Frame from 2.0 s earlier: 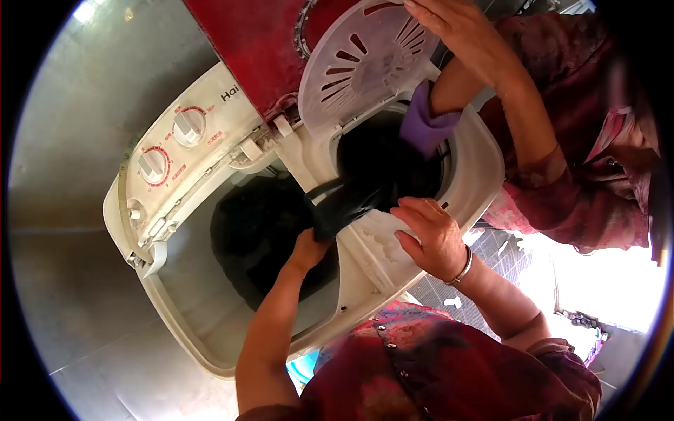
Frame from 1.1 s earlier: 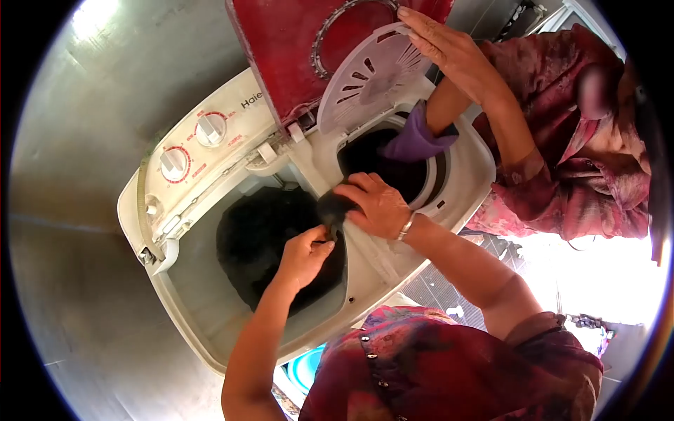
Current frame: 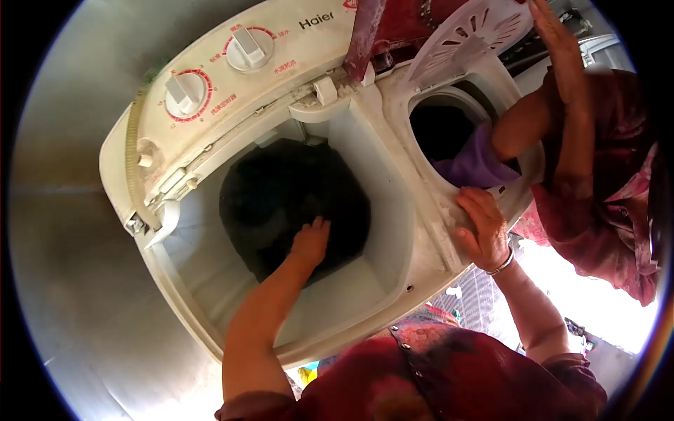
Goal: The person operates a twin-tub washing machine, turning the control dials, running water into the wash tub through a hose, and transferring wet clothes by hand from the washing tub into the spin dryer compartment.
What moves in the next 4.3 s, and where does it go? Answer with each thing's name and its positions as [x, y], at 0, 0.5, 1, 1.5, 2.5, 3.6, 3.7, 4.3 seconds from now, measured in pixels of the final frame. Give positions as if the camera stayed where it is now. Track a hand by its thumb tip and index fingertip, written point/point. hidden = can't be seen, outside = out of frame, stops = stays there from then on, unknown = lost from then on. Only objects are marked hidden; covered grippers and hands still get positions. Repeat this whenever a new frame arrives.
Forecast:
large dark green wet garment: hidden hidden hidden [302, 235] [233, 372] [304, 248] [321, 245] hidden
left hand: [324, 243]/[326, 223] [303, 267]/[304, 261] [331, 223]/[324, 215] [311, 279]/[297, 271] [166, 418]/[141, 388] [271, 305]/[265, 274] [310, 291]/[311, 272] [519, 317]/[465, 117]
right hand: [456, 231]/[463, 198] [453, 230]/[461, 198] [457, 228]/[461, 198] [461, 227]/[467, 202] [432, 269]/[434, 239] [374, 241]/[366, 183] [373, 259]/[363, 213] unknown

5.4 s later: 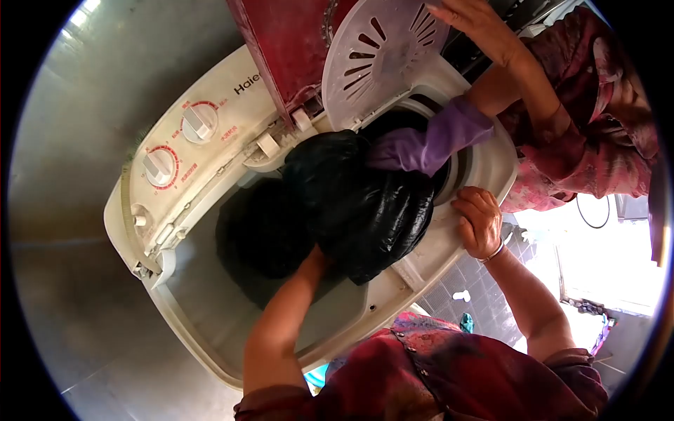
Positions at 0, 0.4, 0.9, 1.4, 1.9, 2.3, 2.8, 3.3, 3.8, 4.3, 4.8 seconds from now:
large dark green wet garment: [363, 205] [372, 199] [442, 157] [394, 164] [387, 138] [370, 151] [382, 143] [363, 144] [404, 151] hidden hidden
left hand: [356, 235]/[343, 208] [305, 245]/[297, 212] [444, 152]/[435, 126] [349, 217]/[326, 205] [408, 167]/[411, 153] [406, 175]/[404, 176] [406, 187]/[408, 174] [326, 175]/[308, 151] [395, 158]/[387, 161] [332, 290]/[326, 272] [306, 347]/[302, 341]
right hand: [461, 224]/[460, 205] [463, 222]/[464, 207] [467, 222]/[465, 209] [442, 199]/[434, 186] [423, 177]/[423, 175] [422, 173]/[421, 170] [425, 141]/[414, 138] [381, 191]/[380, 187] [410, 179]/[401, 171] [417, 216]/[409, 202] [424, 237]/[423, 216]

